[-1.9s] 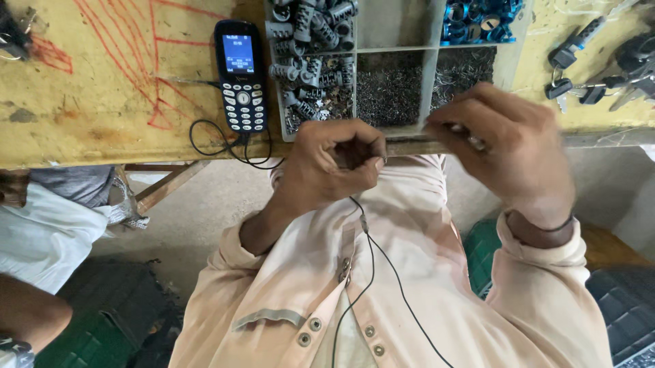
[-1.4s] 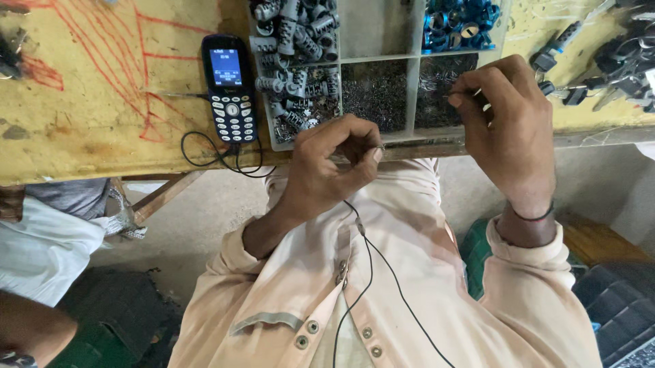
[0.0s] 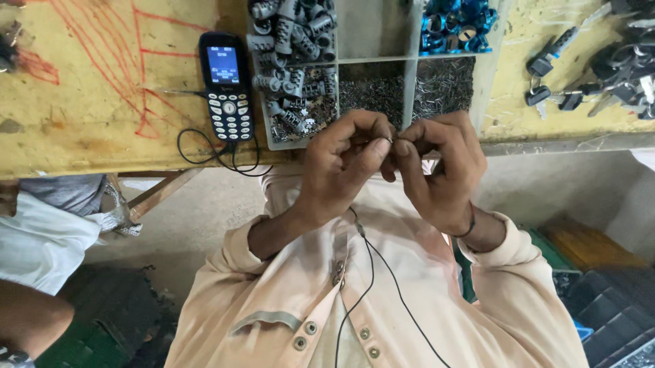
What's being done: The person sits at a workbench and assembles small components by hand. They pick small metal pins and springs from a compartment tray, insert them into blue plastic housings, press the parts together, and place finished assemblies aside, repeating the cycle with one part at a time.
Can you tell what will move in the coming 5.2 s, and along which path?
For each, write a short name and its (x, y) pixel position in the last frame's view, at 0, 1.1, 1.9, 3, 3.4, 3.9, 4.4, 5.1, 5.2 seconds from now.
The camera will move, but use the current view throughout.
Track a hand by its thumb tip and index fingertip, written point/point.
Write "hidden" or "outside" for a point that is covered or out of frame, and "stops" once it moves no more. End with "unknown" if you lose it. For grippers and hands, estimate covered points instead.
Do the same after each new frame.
small metal lock shutter: (390, 141) (389, 178) (385, 163) hidden hidden hidden hidden hidden hidden
grey slotted lock cylinder: hidden hidden (347, 28) (395, 131) (394, 161) (389, 141) (382, 146) stops
shiny blue lock cap: hidden hidden hidden hidden hidden (444, 99) (391, 145) stops
black-headed keys on a ring: (538, 79) (538, 79) (538, 79) (538, 79) (538, 79) (538, 79) (538, 79) (563, 78) (497, 113)
left hand: (382, 144)/(387, 135) (378, 182)/(381, 172) (377, 168)/(383, 157) (383, 154)/(380, 134) (385, 170)/(391, 157) (378, 159)/(384, 148) (375, 169)/(380, 150) (380, 151)/(389, 132) (385, 150)/(388, 130)
right hand: (402, 138)/(412, 135) (391, 166)/(394, 141) (360, 43)/(367, 20) (397, 142)/(395, 123) (464, 5)/outside (454, 99)/(454, 75) (390, 151)/(397, 130) (536, 89)/(562, 74) (474, 117)/(517, 100)

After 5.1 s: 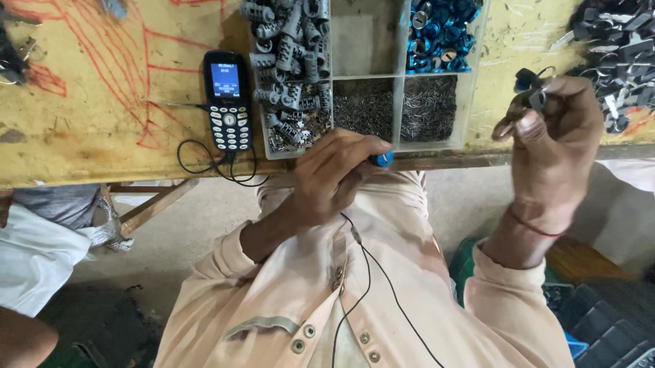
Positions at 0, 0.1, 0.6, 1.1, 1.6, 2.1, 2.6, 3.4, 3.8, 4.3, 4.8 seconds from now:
black-headed keys on a ring: (534, 94) (477, 123) (385, 155) hidden hidden hidden hidden hidden hidden hidden hidden
small metal lock shutter: hidden hidden hidden hidden hidden (345, 144) (377, 139) (374, 149) (371, 149) (366, 147) (374, 150)
tiny metal spring: hidden hidden hidden hidden hidden (378, 107) (382, 138) (377, 149) (374, 147) hidden hidden
left hand: (371, 163)/(379, 144) (376, 162)/(379, 142) (377, 178)/(374, 159) (343, 173)/(338, 171) (315, 137)/(315, 134) (341, 146)/(341, 135) (365, 147)/(369, 131) (361, 155)/(362, 136) (365, 154)/(367, 143) (361, 151)/(364, 145) (370, 156)/(368, 148)
right hand: (513, 105)/(536, 92) (458, 130)/(496, 114) (390, 172)/(402, 149) (428, 138)/(435, 73) (380, 131)/(387, 123) (380, 127)/(379, 120) (391, 134)/(378, 136) (382, 151)/(384, 135) (382, 142)/(398, 110) (425, 124)/(433, 115) (421, 126)/(429, 119)

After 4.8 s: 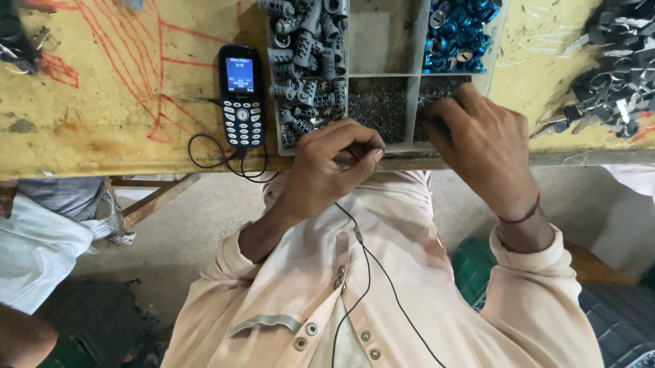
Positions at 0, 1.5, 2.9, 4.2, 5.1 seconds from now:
small metal lock shutter: (384, 149) (387, 177) (380, 163) hidden hidden
left hand: (379, 155)/(378, 147) (380, 184)/(382, 172) (375, 169)/(372, 166) (382, 159)/(379, 144) (381, 155)/(377, 155)
right hand: (430, 127)/(438, 120) (398, 180)/(398, 171) (405, 158)/(394, 146) (403, 163)/(400, 120) (397, 155)/(397, 133)

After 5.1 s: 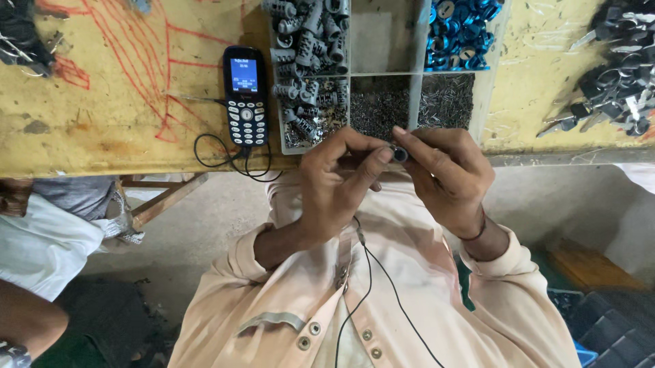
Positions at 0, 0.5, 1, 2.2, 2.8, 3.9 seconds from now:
grey slotted lock cylinder: (399, 154) (388, 159) (384, 159) (390, 144) (391, 143) (365, 148)
shiny blue lock cap: hidden hidden hidden hidden (440, 126) (374, 150)
left hand: (384, 154)/(381, 154) (381, 163)/(369, 161) (380, 158)/(371, 159) (380, 151)/(383, 145) (380, 160)/(388, 150) (374, 157)/(376, 137)
right hand: (401, 154)/(400, 132) (404, 158)/(392, 142) (405, 157)/(391, 141) (466, 22)/(475, 21) (442, 143)/(440, 119) (608, 44)/(612, 36)

